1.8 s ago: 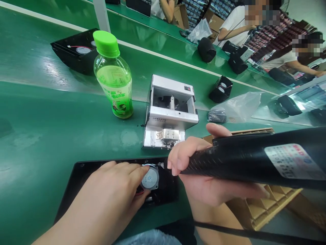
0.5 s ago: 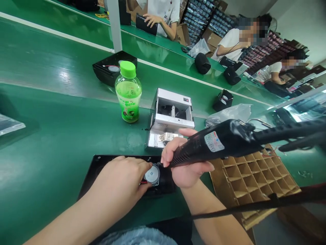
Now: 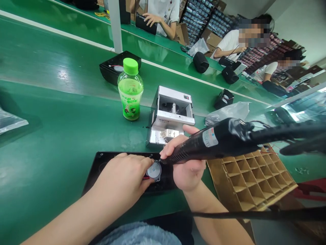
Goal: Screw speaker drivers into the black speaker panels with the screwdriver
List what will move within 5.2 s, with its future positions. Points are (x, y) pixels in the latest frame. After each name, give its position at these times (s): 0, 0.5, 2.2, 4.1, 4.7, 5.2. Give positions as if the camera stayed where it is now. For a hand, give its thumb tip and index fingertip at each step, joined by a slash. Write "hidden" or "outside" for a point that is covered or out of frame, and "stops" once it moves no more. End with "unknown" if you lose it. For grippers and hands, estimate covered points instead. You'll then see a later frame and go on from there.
black electric screwdriver: (206, 143) (253, 106) (212, 191) (200, 165) (181, 160) (172, 158)
black speaker panel with two drivers: (132, 174) (135, 176) (139, 173) (148, 184) (152, 184) (152, 181)
left hand: (148, 175)/(151, 169) (148, 178)/(153, 167) (152, 180)/(153, 167) (150, 210)/(154, 201) stops
right hand: (203, 162)/(187, 129) (319, 102)/(219, 90) (215, 180)/(199, 164) (255, 165)/(203, 130) (218, 154)/(183, 131) (202, 171)/(159, 138)

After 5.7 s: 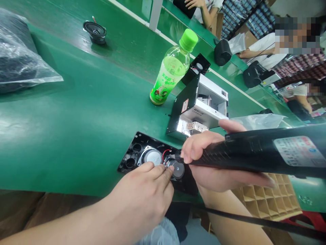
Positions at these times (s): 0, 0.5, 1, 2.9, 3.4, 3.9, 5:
black electric screwdriver: (260, 151) (264, 143) outside hidden hidden (269, 222) (244, 228)
right hand: (296, 189)/(227, 122) (255, 174)/(208, 124) unknown

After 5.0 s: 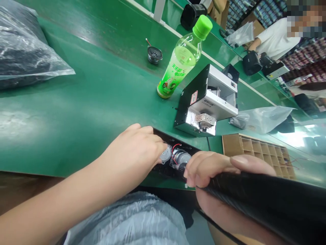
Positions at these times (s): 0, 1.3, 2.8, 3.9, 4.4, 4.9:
black electric screwdriver: (262, 197) hidden outside outside (321, 103) (309, 102)
left hand: (161, 158)/(161, 158) (156, 152)/(165, 148) (151, 155)/(164, 145) (166, 152)/(162, 147) (161, 151)/(163, 147) (158, 152)/(161, 147)

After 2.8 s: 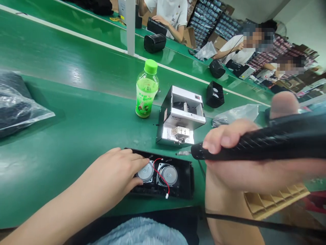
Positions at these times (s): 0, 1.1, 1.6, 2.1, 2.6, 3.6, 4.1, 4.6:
black electric screwdriver: (265, 141) (238, 137) (221, 122) (216, 121) (209, 125) (189, 128) (188, 129) (185, 129)
left hand: (137, 178)/(149, 165) (146, 174)/(146, 168) (143, 173)/(147, 167) (142, 174)/(146, 167) (140, 176)/(146, 168) (137, 173)/(145, 166) (137, 173)/(146, 168) (134, 171)/(146, 168)

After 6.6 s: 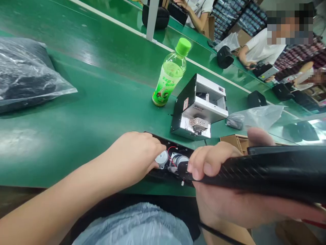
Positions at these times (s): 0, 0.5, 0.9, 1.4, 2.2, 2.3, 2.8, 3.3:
black electric screwdriver: (262, 170) (228, 158) (219, 158) (227, 190) (315, 92) outside (310, 81) (279, 105)
black speaker panel with two drivers: (164, 158) (165, 158) (166, 159) (166, 158) (171, 164) (179, 164) (183, 160) (179, 160)
left hand: (155, 163)/(158, 160) (156, 164)/(159, 159) (157, 161)/(158, 161) (154, 164)/(157, 162) (157, 165)/(166, 158) (170, 164)/(176, 153) (160, 175)/(173, 132) (163, 177)/(160, 130)

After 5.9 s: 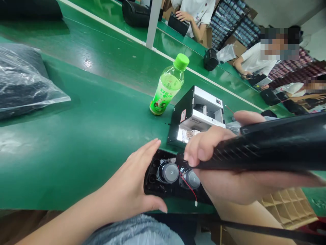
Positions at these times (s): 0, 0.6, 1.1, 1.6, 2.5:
black electric screwdriver: (262, 145) (228, 134) (228, 136) (234, 134) (313, 109)
left hand: (164, 203)/(159, 142) (159, 196)/(160, 144) (159, 194)/(161, 143) (160, 192)/(160, 144) (153, 186)/(156, 143)

